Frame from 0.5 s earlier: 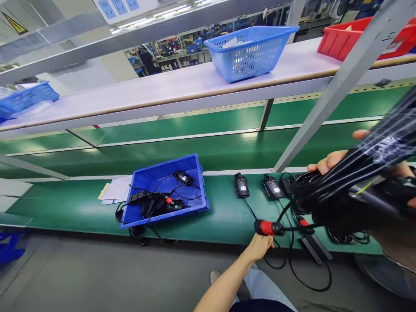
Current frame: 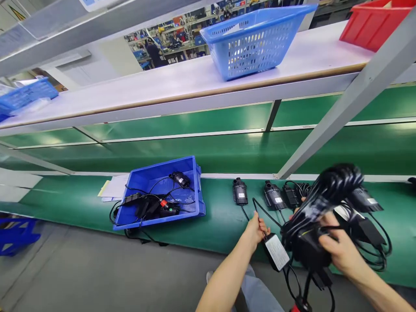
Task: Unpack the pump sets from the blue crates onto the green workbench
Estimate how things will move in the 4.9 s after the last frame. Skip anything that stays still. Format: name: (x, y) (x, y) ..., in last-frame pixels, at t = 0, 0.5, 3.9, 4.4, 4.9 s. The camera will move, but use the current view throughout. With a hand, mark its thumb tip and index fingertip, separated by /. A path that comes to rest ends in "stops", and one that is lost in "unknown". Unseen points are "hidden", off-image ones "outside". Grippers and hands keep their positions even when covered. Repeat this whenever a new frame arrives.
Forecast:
left hand: (256, 208)/(261, 220) (259, 199)/(259, 199) (57, 212)/(58, 211) (117, 208)/(126, 204) (125, 199)/(132, 201)
right hand: (307, 234)/(300, 212) (261, 211)/(265, 208) (61, 193)/(66, 191) (122, 175)/(126, 173) (180, 181)/(185, 179)

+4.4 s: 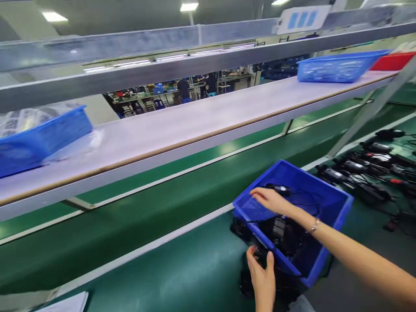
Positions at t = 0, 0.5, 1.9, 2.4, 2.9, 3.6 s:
black pump set with cable and adapter: (280, 190) (277, 188) (266, 248) (356, 170) (330, 173) (349, 183)
left hand: (266, 253)/(254, 247) (267, 229)/(258, 237) (289, 257)/(266, 240) (316, 283)/(301, 273) (365, 296)/(340, 278) outside/(366, 293)
right hand: (254, 195)/(248, 196) (283, 185)/(282, 182) unknown

